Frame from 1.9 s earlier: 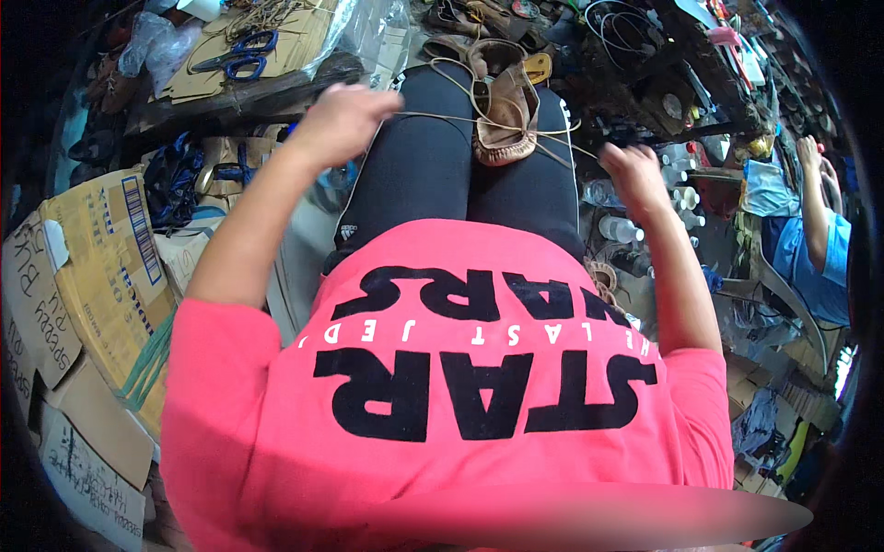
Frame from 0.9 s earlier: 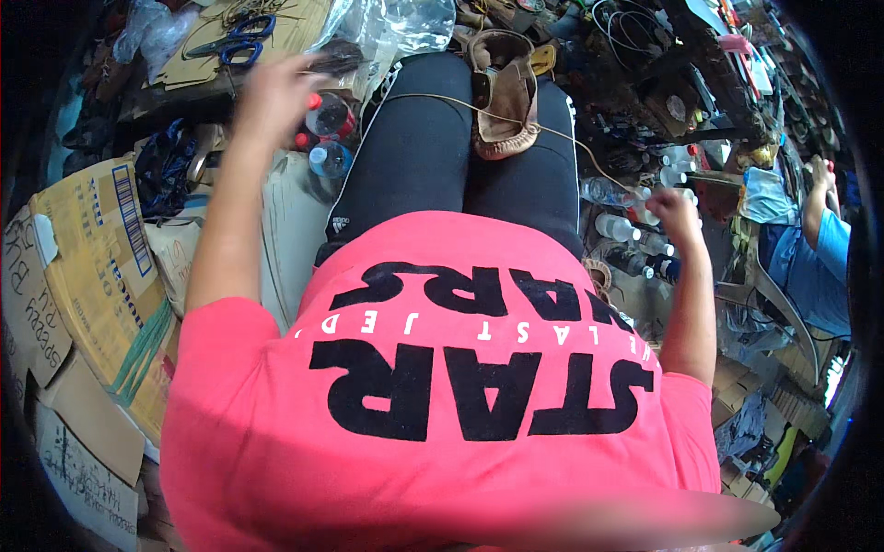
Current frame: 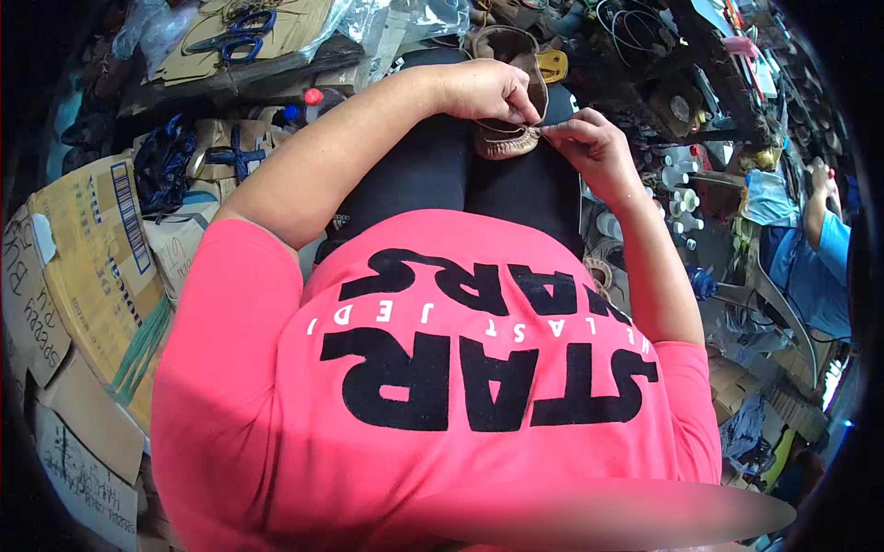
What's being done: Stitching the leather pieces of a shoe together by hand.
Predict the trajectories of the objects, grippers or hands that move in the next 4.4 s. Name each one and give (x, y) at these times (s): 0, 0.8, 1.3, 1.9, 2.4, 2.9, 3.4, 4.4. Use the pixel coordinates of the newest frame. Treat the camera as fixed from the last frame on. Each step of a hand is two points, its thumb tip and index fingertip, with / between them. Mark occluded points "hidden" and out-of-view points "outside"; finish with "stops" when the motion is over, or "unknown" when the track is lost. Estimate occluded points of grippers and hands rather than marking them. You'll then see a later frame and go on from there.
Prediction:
brown leather moccasin shoe: (511, 110) (507, 93) (507, 93) (509, 111) stops
tan stitching thread: (522, 130) (518, 119) (519, 115) (538, 117) (555, 138) (537, 128) stops
metal sewing needle: hidden hidden hidden hidden (579, 153) (552, 125) stops
left hand: (516, 125)/(535, 123) (408, 114)/(400, 102) (355, 20)/(348, 48) (531, 99)/(532, 78) (536, 113)/(528, 92) (533, 112)/(538, 107) (535, 113)/(544, 112) (531, 120)/(544, 113)
right hand: (556, 144)/(549, 136) (739, 198)/(727, 173) (614, 193)/(624, 207) (553, 123)/(569, 109) (581, 174)/(594, 176) (582, 146)/(564, 129) (577, 139)/(563, 128) (572, 141)/(555, 128)

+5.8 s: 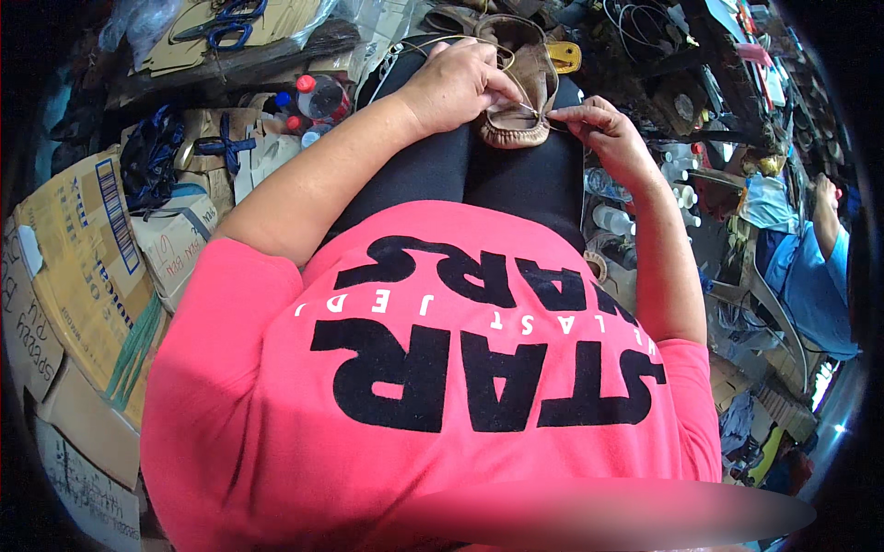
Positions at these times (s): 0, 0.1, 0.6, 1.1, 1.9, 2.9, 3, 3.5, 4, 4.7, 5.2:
brown leather moccasin shoe: (522, 83) (522, 83) (525, 81) (521, 66) (531, 74) (524, 84) (524, 84) (524, 84) (518, 117) (510, 110) (515, 89)
tan stitching thread: (528, 109) (528, 109) (535, 115) (535, 118) (561, 121) (503, 67) (549, 131) (517, 113) (530, 120) (527, 122) (534, 115)
metal sewing needle: (543, 115) (543, 115) (543, 113) hidden hidden hidden hidden (619, 167) (546, 121) hidden hidden
left hand: (501, 99)/(515, 94) (506, 102)/(518, 97) (504, 107)/(520, 101) (528, 119)/(528, 110) (528, 115)/(527, 113) (576, 166)/(567, 174) (538, 165)/(527, 173) (376, 69)/(379, 44) (533, 111)/(530, 95) (517, 118)/(537, 113) (490, 119)/(498, 95)
right hand: (573, 126)/(552, 115) (572, 128)/(552, 114) (560, 137)/(546, 116) (546, 125)/(546, 117) (595, 108)/(600, 106) (613, 59)/(590, 61) (564, 116)/(566, 127) (635, 180)/(632, 168) (564, 122)/(557, 115) (568, 134)/(550, 126) (619, 146)/(611, 137)

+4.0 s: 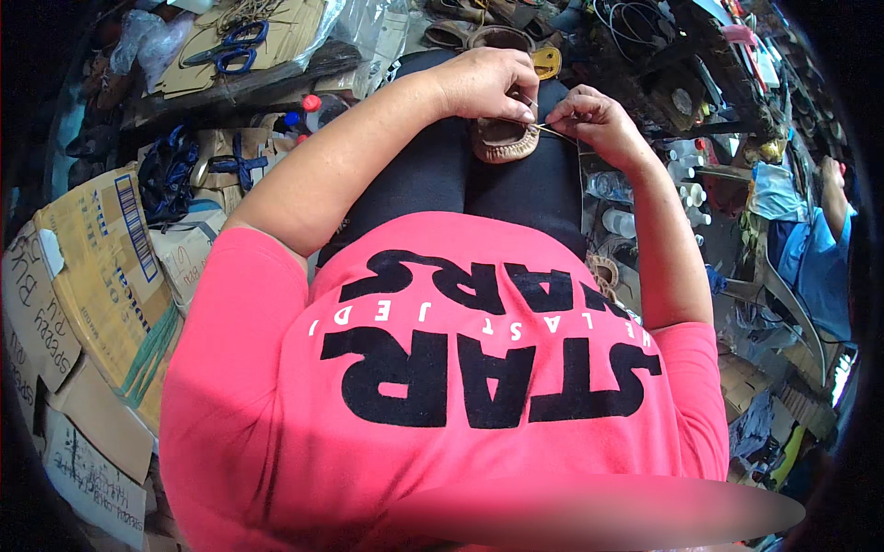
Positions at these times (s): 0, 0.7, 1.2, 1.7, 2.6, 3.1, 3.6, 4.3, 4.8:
brown leather moccasin shoe: (504, 121) (502, 117) (505, 95) (505, 95) (504, 108) (505, 85) (502, 87) (511, 114) (512, 111)
tan stitching thread: (525, 126) (521, 128) (527, 120) (529, 114) (552, 131) (535, 136) (548, 153) (539, 138) (537, 138)
metal sewing needle: (541, 126) hidden hidden hidden hidden hidden (595, 159) (553, 141) (547, 142)
left hand: (526, 116)/(523, 101) (511, 124)/(531, 119) (484, 127)/(490, 103) outside/(414, 25) (540, 102)/(519, 81) (547, 124)/(538, 109) (549, 126)/(537, 110) (536, 124)/(545, 117) (529, 124)/(546, 121)
right hand: (559, 125)/(551, 119) (562, 136)/(543, 130) (613, 144)/(605, 135) (607, 172)/(613, 181) (632, 157)/(625, 145) (544, 149)/(558, 155) (600, 183)/(609, 203) (580, 161)/(564, 144) (575, 162)/(561, 144)

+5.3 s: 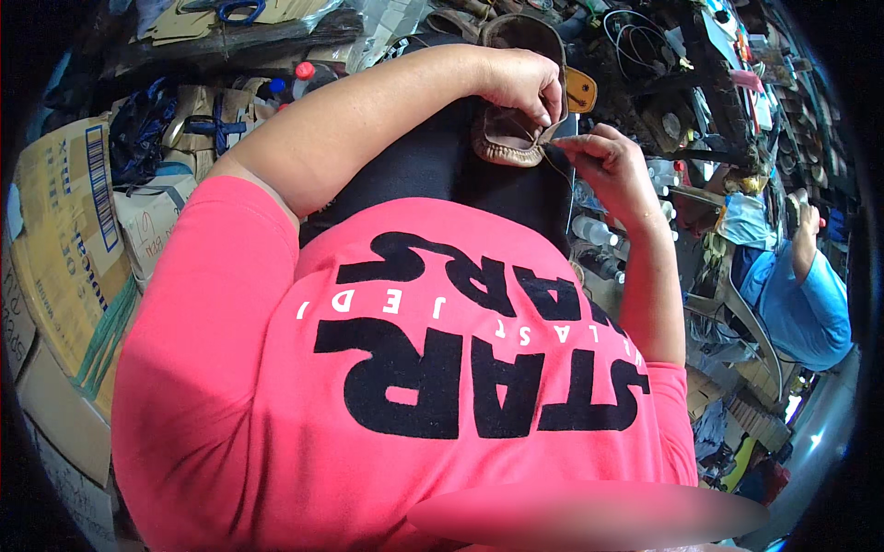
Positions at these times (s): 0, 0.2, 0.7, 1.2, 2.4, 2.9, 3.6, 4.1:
brown leather moccasin shoe: (517, 110) (518, 111) (520, 112) (525, 95) (530, 95) (530, 96) (528, 85) (525, 80)
tan stitching thread: (536, 141) (537, 141) (540, 142) (522, 122) (538, 140) (536, 136) (535, 138) (545, 144)
left hand: (538, 128)/(548, 125) (539, 131)/(550, 126) (531, 136)/(549, 128) (494, 68)/(523, 68) (515, 118)/(530, 118) (506, 120)/(524, 115) (526, 132)/(528, 122) (516, 121)/(516, 115)
right hand: (574, 157)/(563, 144) (570, 159)/(560, 146) (554, 158)/(550, 144) (558, 163)/(553, 146) (564, 160)/(549, 140) (559, 162)/(552, 139) (540, 142)/(542, 139) (558, 156)/(562, 149)

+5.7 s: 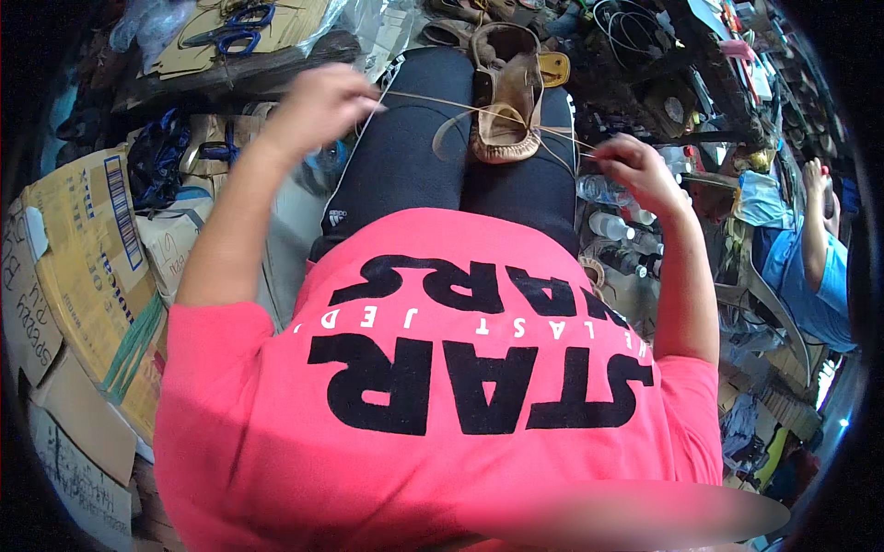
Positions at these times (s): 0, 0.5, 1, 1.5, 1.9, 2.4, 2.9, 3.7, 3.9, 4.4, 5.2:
brown leather moccasin shoe: (506, 94) (506, 94) (504, 115) (502, 117) (499, 117) (497, 93) (497, 93) (505, 114) (506, 92) (505, 97) (507, 115)
tan stitching thread: (518, 123) (513, 122) (520, 126) (511, 129) (504, 126) (514, 114) (515, 116) (552, 148) (530, 139) (548, 160) (533, 139)
metal sewing needle: hidden (606, 149) (538, 128) hidden hidden hidden hidden hidden hidden (576, 165) (544, 140)
left hand: (374, 106)/(373, 100) (436, 100)/(449, 69) (524, 124)/(523, 118) (516, 127)/(530, 124) (511, 127)/(522, 109) (388, 68)/(374, 64) (374, 14)/(362, 49) (550, 119)/(535, 110) (540, 128)/(536, 110) (541, 125)/(539, 112) (536, 124)/(547, 121)
right hand: (603, 165)/(596, 160) (622, 163)/(616, 149) (554, 132)/(548, 124) (557, 143)/(543, 130) (535, 131)/(530, 123) (693, 163)/(676, 153) (600, 180)/(610, 195) (615, 145)/(606, 139) (537, 147)/(546, 146) (580, 187)/(591, 199) (560, 153)/(556, 142)

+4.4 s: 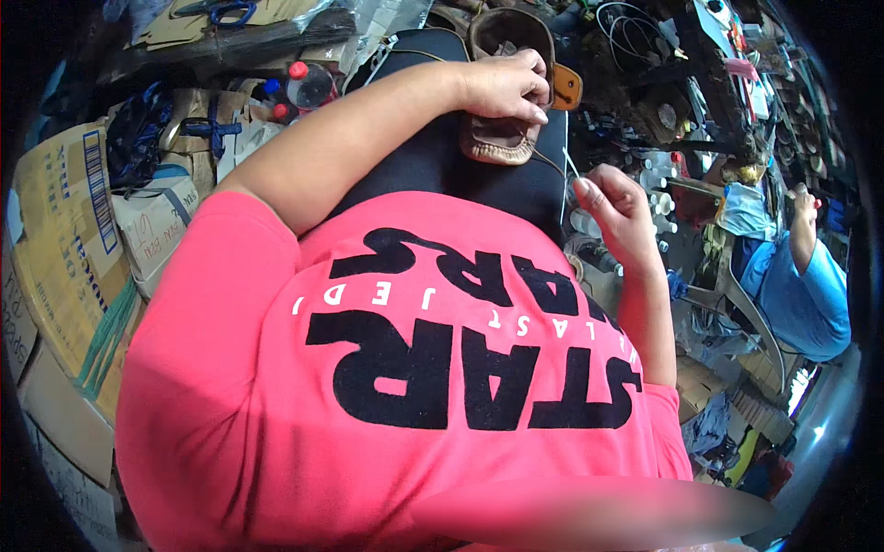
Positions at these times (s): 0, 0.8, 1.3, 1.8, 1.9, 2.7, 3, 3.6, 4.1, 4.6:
brown leather moccasin shoe: (506, 90) (506, 108) (504, 106) (506, 105) (506, 105) (513, 94) (514, 96) (515, 92) (519, 88) (514, 72)
tan stitching thread: (541, 156) (528, 134) (531, 139) (534, 138) (534, 138) (512, 119) (517, 127) (520, 130) (523, 129) (525, 124)
metal sewing needle: (570, 164) (540, 136) (541, 136) (541, 136) (540, 136) (529, 134) (529, 133) (528, 132) (531, 128) hidden
left hand: (537, 121)/(536, 108) (533, 120)/(543, 118) (525, 126)/(538, 122) (525, 129)/(542, 123) (525, 130)/(541, 123) (471, 112)/(485, 106) (479, 113)/(503, 112) (493, 111)/(510, 112) (495, 122)/(509, 115) (515, 120)/(517, 107)
right hand: (573, 186)/(582, 199) (555, 150)/(551, 139) (558, 149)/(553, 136) (552, 155)/(550, 139) (549, 153)/(547, 139) (545, 163)/(535, 140) (557, 152)/(537, 135) (550, 147)/(534, 131) (542, 151)/(535, 129) (529, 126)/(538, 126)

